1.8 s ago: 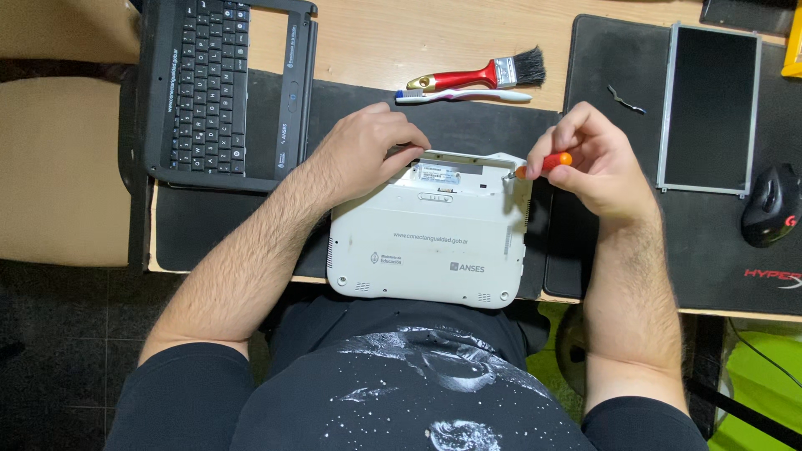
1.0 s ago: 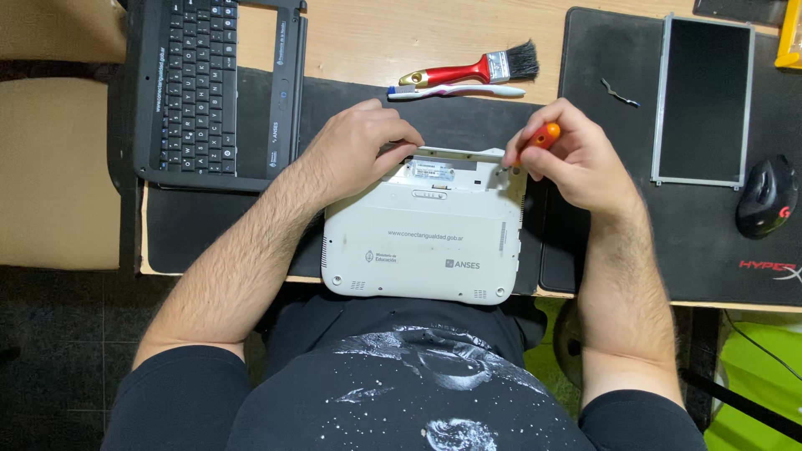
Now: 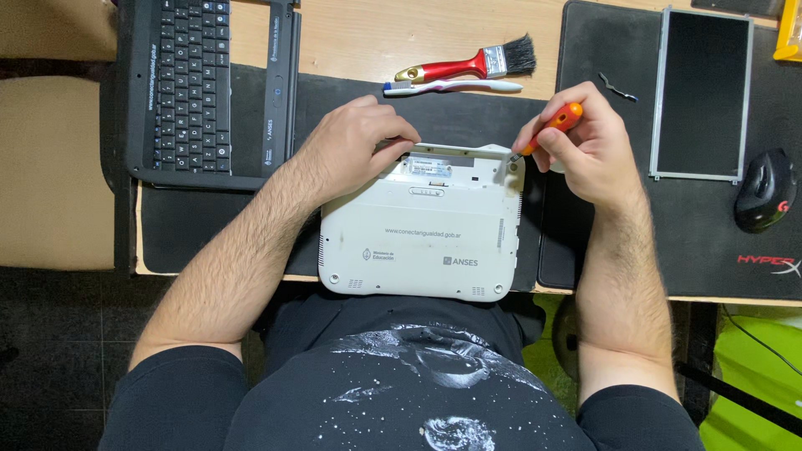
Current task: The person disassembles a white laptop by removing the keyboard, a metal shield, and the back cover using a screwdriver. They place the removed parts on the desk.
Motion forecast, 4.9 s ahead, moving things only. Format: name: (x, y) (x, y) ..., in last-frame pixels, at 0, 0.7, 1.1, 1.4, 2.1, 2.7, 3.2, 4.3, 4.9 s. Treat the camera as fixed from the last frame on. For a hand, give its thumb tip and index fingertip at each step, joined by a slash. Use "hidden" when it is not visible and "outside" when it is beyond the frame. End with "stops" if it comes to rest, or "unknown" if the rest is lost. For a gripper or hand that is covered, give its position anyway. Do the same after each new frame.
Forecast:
orange and red screwdriver: (541, 135) (531, 140) (530, 141) (530, 142) (524, 156) (528, 141) (583, 114) (520, 141) (485, 157)
left hand: (409, 143)/(414, 140) (409, 144)/(414, 140) (409, 142)/(414, 139) (409, 142)/(414, 140) (408, 144)/(413, 140) (409, 143)/(413, 140) (409, 142)/(413, 144) (416, 152)/(420, 149) (423, 165)/(420, 153)
right hand: (538, 132)/(544, 116) (519, 142)/(522, 127) (521, 142)/(522, 130) (520, 142)/(521, 131) (521, 170)/(520, 135) (516, 151)/(513, 127) (580, 104)/(589, 93) (492, 156)/(513, 109) (470, 163)/(483, 140)

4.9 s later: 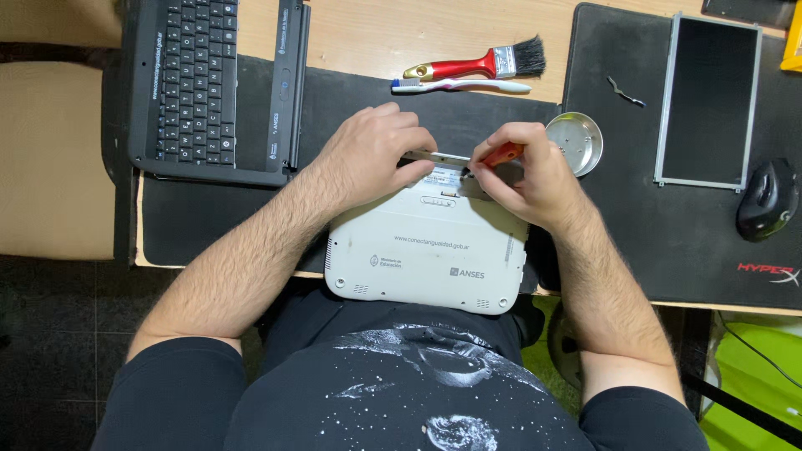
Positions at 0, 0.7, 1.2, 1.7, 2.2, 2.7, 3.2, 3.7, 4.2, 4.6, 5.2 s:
orange and red screwdriver: (494, 158) (487, 167) (488, 169) (489, 165) (494, 165) (491, 165) (494, 164) (491, 157) (501, 147) (619, 109) (617, 102)
left hand: (431, 164)/(428, 152) (430, 163)/(429, 151) (429, 163)/(428, 151) (428, 163)/(428, 150) (430, 164)/(428, 151) (431, 162)/(429, 149) (430, 164)/(428, 151) (429, 162)/(428, 150) (430, 163)/(427, 150) (414, 124)/(424, 129) (377, 120)/(379, 136)
right hand: (478, 164)/(493, 141) (480, 171)/(474, 143) (492, 168)/(495, 163) (510, 154)/(490, 155) (507, 168)/(509, 150) (520, 145)/(492, 154) (502, 167)/(502, 144) (517, 143)/(483, 139) (497, 147)/(500, 127) (589, 118)/(618, 95) (587, 104)/(591, 106)

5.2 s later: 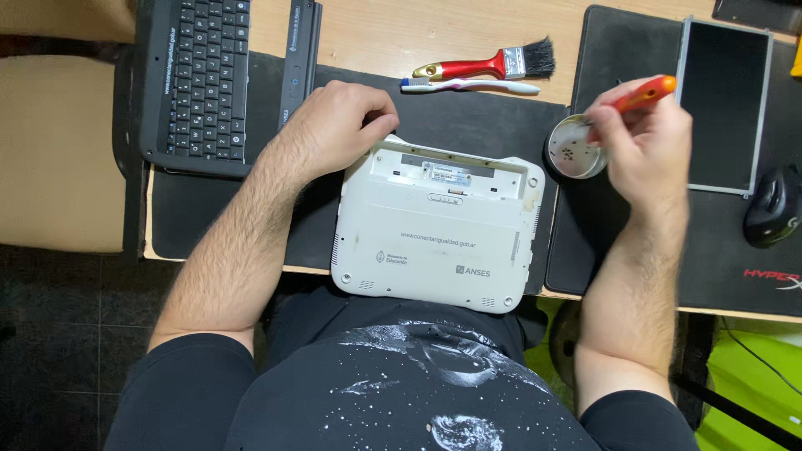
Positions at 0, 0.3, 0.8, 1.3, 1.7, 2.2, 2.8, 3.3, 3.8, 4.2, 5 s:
orange and red screwdriver: (627, 104) (491, 130) (391, 127) (392, 128) (397, 128) (384, 137) (378, 135) (389, 133) (384, 137) (385, 136) (394, 135)
left hand: (386, 118)/(387, 133) (392, 116)/(377, 134) (386, 122)/(370, 138) (382, 120)/(366, 137) (384, 122)/(368, 139) (380, 122)/(367, 139) (381, 133)/(372, 139) stops
right hand: (596, 106)/(600, 107) (476, 140)/(488, 100) (383, 143)/(385, 112) (380, 143)/(386, 120) (383, 140)/(390, 118) (375, 145)/(357, 113) (385, 120)/(363, 123) (387, 129)/(375, 107) (389, 119)/(371, 129) (395, 111)/(365, 129) (377, 156)/(374, 118)

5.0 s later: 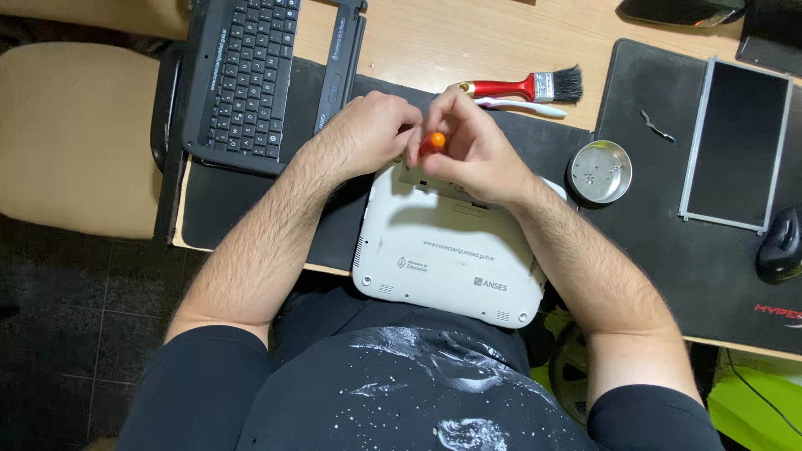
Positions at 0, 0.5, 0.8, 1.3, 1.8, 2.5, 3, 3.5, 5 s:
orange and red screwdriver: (430, 145) (419, 140) (418, 140) (418, 140) (421, 142) (417, 137) (421, 136) (581, 129) (626, 133)
white laptop base: (455, 238) (455, 238) (455, 238) (456, 237) (455, 238) (455, 238) (454, 238) (457, 235) (449, 208)
left hand: (416, 133)/(408, 147) (413, 137)/(406, 153) (415, 136)/(407, 152) (424, 140)/(416, 153) (412, 137)/(412, 145) (415, 140)/(406, 146) (421, 136)/(409, 148) (428, 127)/(400, 145) (439, 137)/(428, 126)
right hand: (412, 164)/(412, 127) (428, 129)/(406, 121) (431, 126)/(405, 126) (424, 140)/(398, 117) (406, 160)/(408, 120) (417, 136)/(401, 106) (422, 136)/(408, 108) (579, 125)/(580, 118) (606, 134)/(636, 104)

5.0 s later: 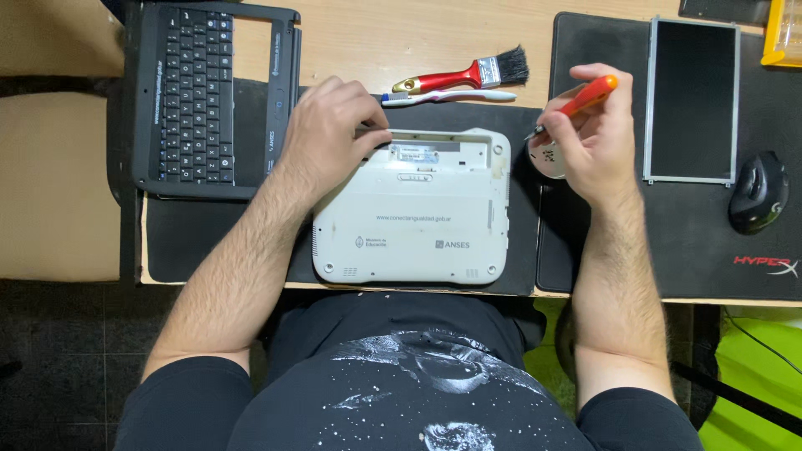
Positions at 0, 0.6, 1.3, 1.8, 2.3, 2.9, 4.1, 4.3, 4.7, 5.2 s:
orange and red screwdriver: (570, 108) (544, 209) (519, 264) stops
left hand: (392, 137)/(378, 128) (451, 242)/(463, 185) stops
right hand: (552, 112)/(574, 78) (527, 216)/(569, 178) (502, 264)/(520, 249) (522, 287)/(510, 266) (525, 285)/(511, 260) (530, 279)/(513, 269) (544, 257)/(513, 259) (531, 270)/(522, 264) (529, 271)/(521, 265) (533, 267)/(505, 256)

